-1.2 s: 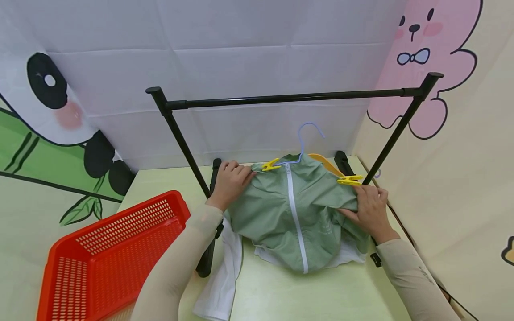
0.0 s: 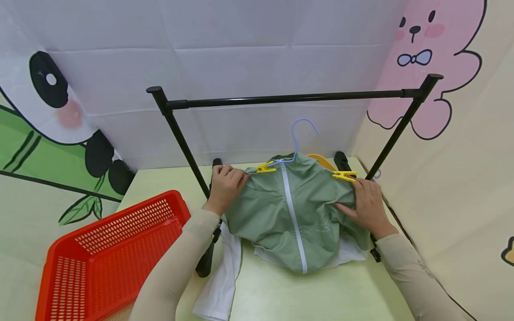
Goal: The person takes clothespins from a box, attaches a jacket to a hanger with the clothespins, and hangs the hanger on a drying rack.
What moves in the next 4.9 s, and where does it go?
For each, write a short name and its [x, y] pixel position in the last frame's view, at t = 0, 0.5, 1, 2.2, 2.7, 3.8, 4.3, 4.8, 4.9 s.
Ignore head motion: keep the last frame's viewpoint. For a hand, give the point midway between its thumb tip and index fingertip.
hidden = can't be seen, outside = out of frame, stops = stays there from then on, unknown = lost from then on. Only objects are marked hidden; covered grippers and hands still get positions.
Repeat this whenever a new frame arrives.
left hand: [238, 175] [235, 176] [234, 177] [231, 177] [231, 177] [230, 179] stops
right hand: [336, 193] [345, 184] [354, 176] [365, 169] [368, 170] [373, 163] [380, 161] [383, 155] [383, 154]

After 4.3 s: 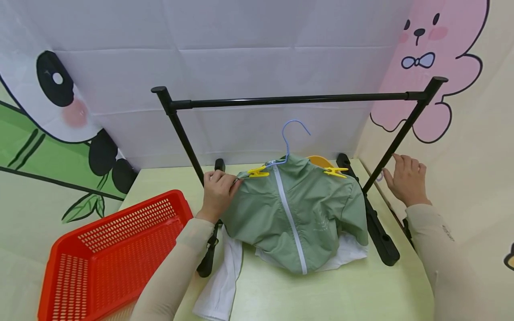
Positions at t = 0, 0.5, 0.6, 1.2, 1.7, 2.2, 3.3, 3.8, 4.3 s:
green jacket pinned to a blue hanger: [288, 210] [287, 210] [287, 210] [286, 209] [287, 207] [286, 205] [283, 198] [282, 193] [280, 188]
left hand: [231, 180] [230, 181] [230, 181] [228, 181] [228, 180] [227, 177] [221, 169] [217, 165] [214, 162]
right hand: [382, 163] [385, 158] stops

